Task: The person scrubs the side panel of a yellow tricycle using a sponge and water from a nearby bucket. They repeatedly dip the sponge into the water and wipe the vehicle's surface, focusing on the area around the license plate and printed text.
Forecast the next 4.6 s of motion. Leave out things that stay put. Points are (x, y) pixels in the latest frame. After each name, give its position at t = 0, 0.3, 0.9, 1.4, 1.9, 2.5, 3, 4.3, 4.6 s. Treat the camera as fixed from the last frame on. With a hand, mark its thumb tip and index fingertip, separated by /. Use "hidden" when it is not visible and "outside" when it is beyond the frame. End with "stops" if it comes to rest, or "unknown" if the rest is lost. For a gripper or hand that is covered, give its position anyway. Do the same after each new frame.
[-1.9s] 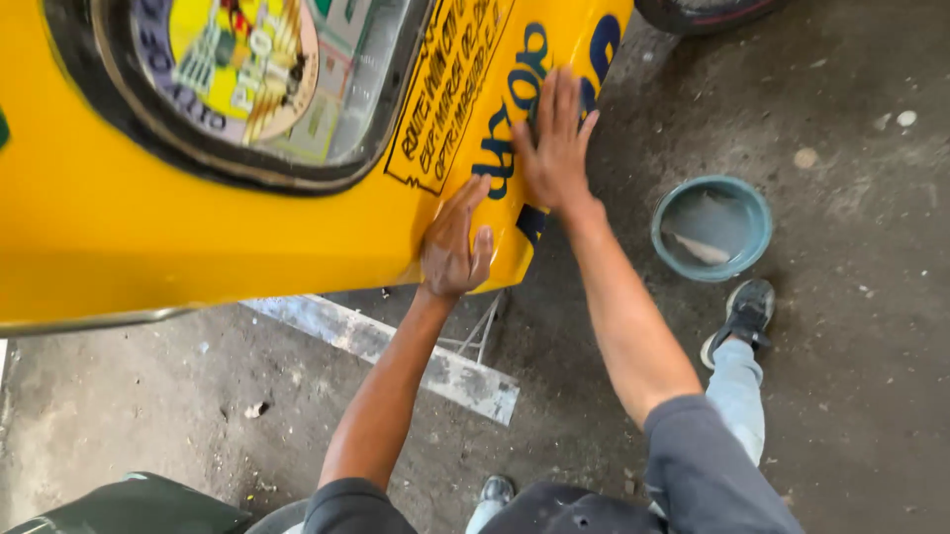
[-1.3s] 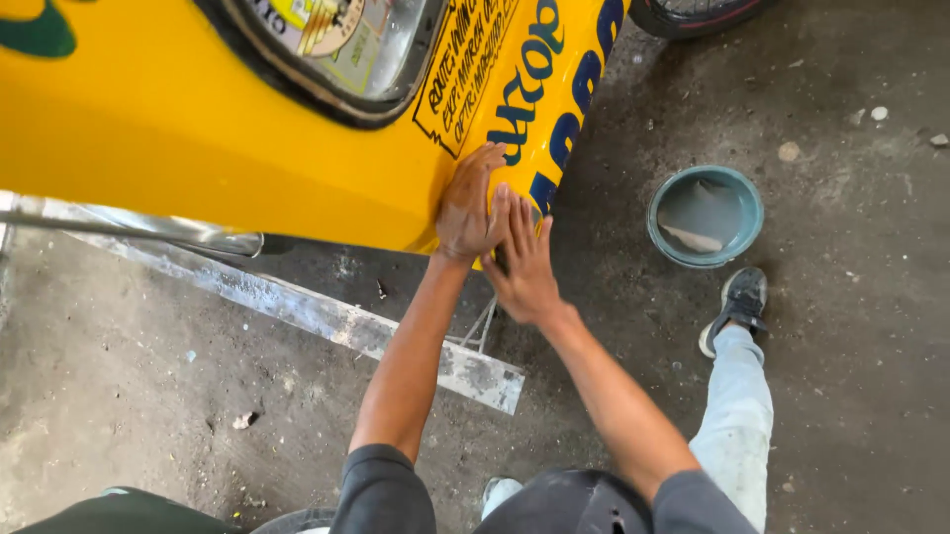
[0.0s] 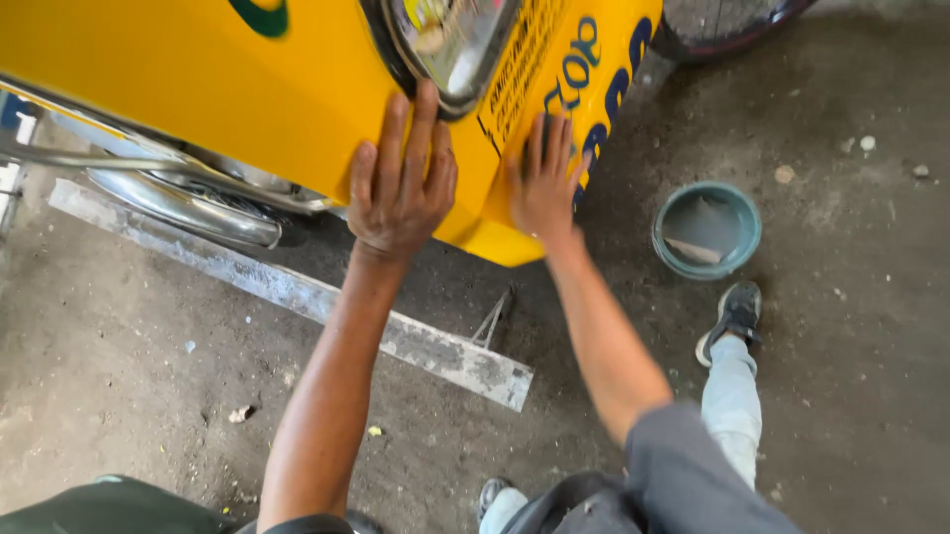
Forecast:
gray sanding sponge: (548, 138) (554, 128) hidden hidden (524, 205) (524, 193) (524, 146) (556, 196) (551, 208)
left hand: (430, 137)/(432, 123) (427, 134)/(429, 119) (431, 133)/(431, 123) (423, 133)/(420, 121) (424, 126)/(422, 122) (420, 130)/(419, 123) (428, 138)/(418, 108) (414, 137)/(415, 121) (411, 143)/(413, 130)
right hand: (512, 151)/(543, 107) (513, 157)/(544, 116) (539, 133)/(575, 97) (512, 179)/(529, 134) (508, 245)/(511, 206) (507, 222)/(509, 185) (501, 185)/(498, 155) (539, 208)/(550, 174) (538, 211)/(547, 177)

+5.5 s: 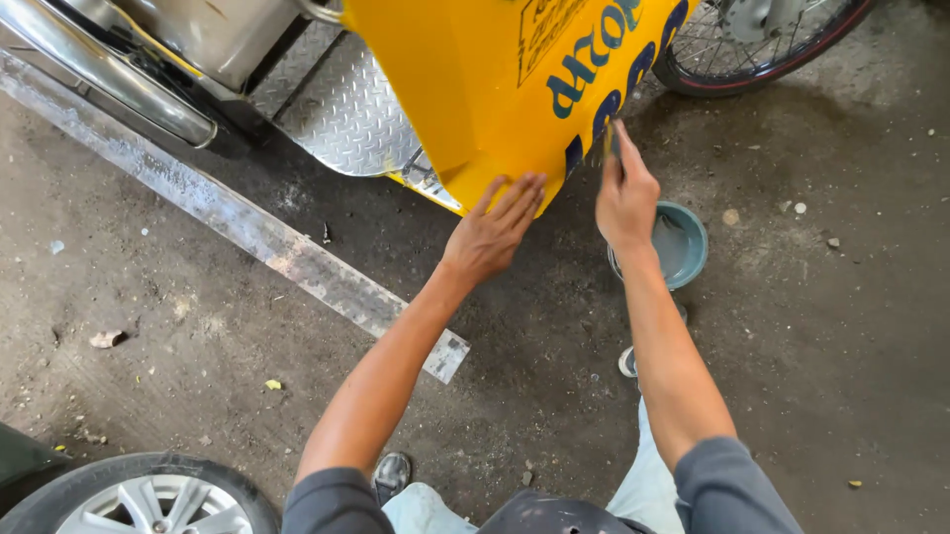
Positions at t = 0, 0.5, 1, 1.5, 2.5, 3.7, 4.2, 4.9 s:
gray sanding sponge: (615, 147) (510, 144) (534, 104) (540, 148) hidden (659, 262) (620, 161) (555, 188)
left hand: (515, 227)/(540, 188) (483, 246)/(475, 183) (467, 246)/(478, 184) (469, 244)/(482, 186) (562, 150)/(582, 113) (542, 173)/(546, 138) (539, 151)/(556, 120) (553, 139)/(568, 109)
right hand: (606, 167)/(611, 136) (530, 163)/(518, 111) (536, 155)/(525, 98) (545, 196)/(537, 143) (526, 248)/(553, 200) (660, 253)/(656, 248) (612, 168)/(607, 147) (539, 196)/(550, 188)

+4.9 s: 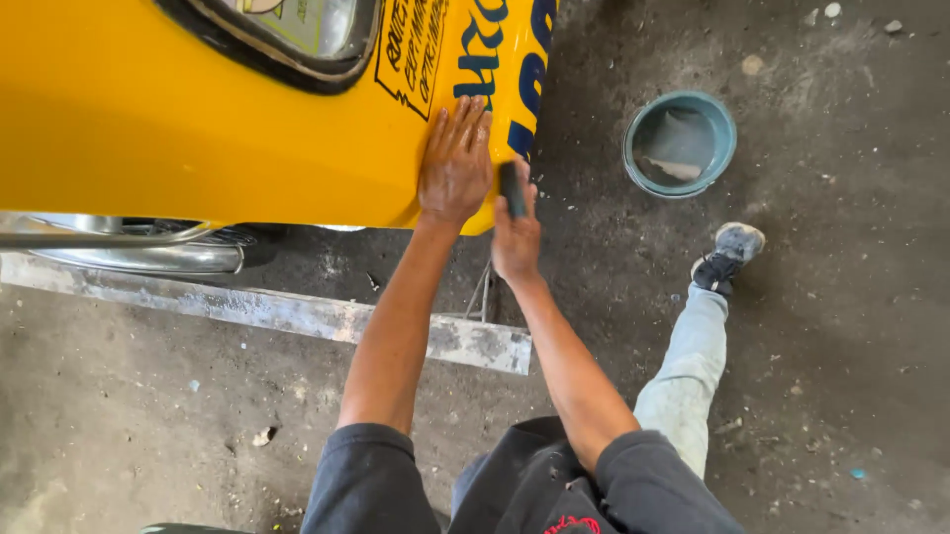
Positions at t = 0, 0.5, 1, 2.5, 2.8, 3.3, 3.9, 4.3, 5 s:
gray sanding sponge: (512, 190) (520, 194) (517, 194) (519, 167) (559, 195) (513, 201) (556, 223) (555, 227) (512, 205)
left hand: (484, 151)/(483, 116) (480, 144)/(479, 121) (477, 142)/(476, 117) (483, 142)/(481, 134) stops
right hand: (501, 206)/(509, 191) (508, 211)/(504, 203) (507, 198)/(508, 195) (509, 187)/(519, 171) (558, 203)/(565, 187) (516, 235)/(532, 185) (555, 213)/(555, 188) (536, 228)/(561, 185) (513, 238)/(522, 187)

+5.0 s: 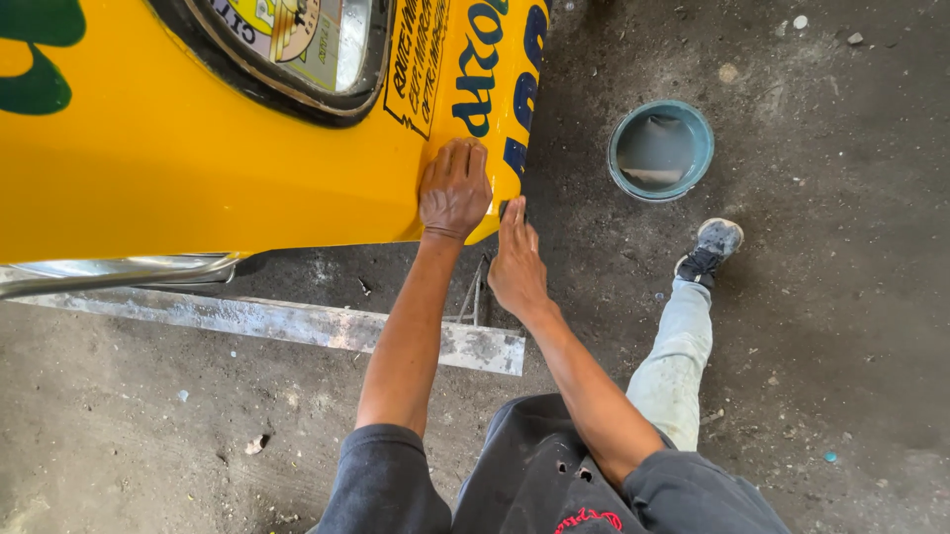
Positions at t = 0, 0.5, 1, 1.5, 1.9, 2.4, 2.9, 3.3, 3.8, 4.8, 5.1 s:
gray sanding sponge: (509, 212) (544, 226) (511, 207) (515, 211) (554, 218) (612, 235) (558, 236) (586, 209) (491, 181) (513, 187) (505, 187)
left hand: (478, 160)/(475, 145) (478, 159)/(475, 145) (479, 156)/(475, 143) (476, 157)/(472, 144) (476, 165)/(472, 142) (499, 226)/(502, 184) (434, 303)/(423, 282) (426, 237)/(420, 222) (469, 172)/(486, 125) stops
right hand: (510, 243)/(519, 194) (534, 229)/(546, 190) (513, 236)/(519, 195) (514, 233)/(521, 193) (548, 225)/(550, 197) (616, 246)/(607, 236) (561, 243)/(561, 229) (580, 223)/(589, 214) (498, 215)/(517, 159) (511, 229)/(526, 172) (508, 223)/(520, 167)

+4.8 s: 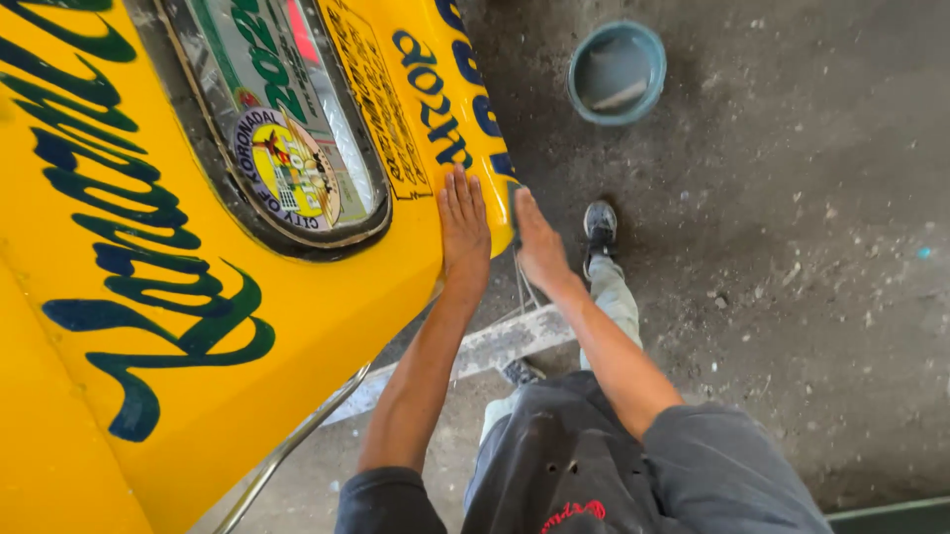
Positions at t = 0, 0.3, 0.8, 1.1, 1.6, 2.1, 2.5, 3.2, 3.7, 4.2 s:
gray sanding sponge: (515, 208) (508, 212) (492, 224) (492, 215) (513, 197) (504, 203) (495, 179) (497, 220) (507, 202) (513, 212)
right hand: (531, 241)/(519, 191) (526, 237)/(513, 191) (517, 242)/(507, 199) (518, 234)/(507, 191) (522, 223)/(515, 176) (519, 227)/(505, 183) (509, 219)/(495, 181) (514, 236)/(504, 198) (517, 227)/(506, 189) (525, 233)/(515, 185)

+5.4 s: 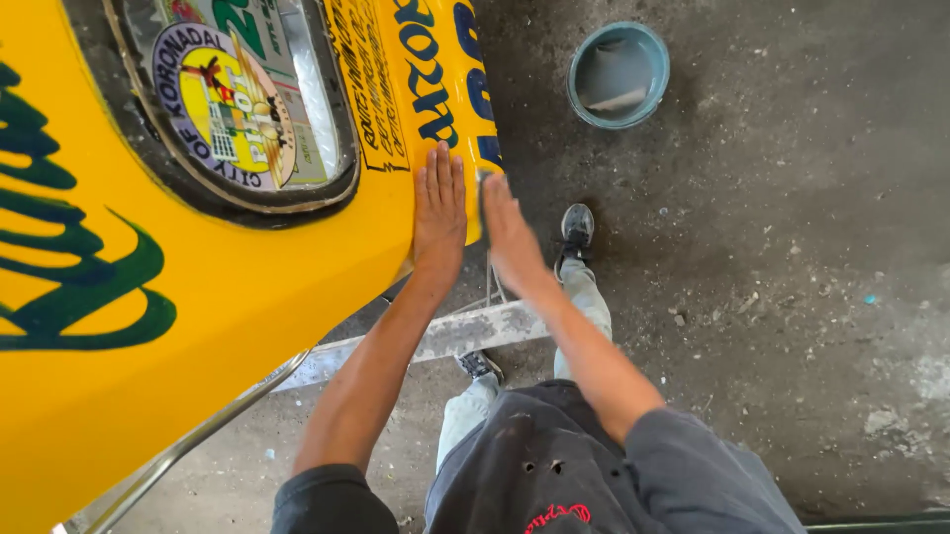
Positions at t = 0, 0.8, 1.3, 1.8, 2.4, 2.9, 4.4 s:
gray sanding sponge: (485, 193) (481, 201) (495, 196) (495, 191) (589, 223) (574, 207) (491, 213)
left hand: (451, 199)/(453, 154) (450, 198)/(454, 154) (448, 198)/(450, 153) (449, 197)/(453, 154) (499, 218)/(504, 168) (505, 239)/(510, 202) (447, 270)/(445, 229)
right hand: (505, 227)/(492, 178) (491, 220)/(480, 179) (505, 224)/(499, 174) (512, 226)/(505, 171) (586, 237)/(589, 223) (565, 217)/(567, 206) (489, 243)/(492, 194)

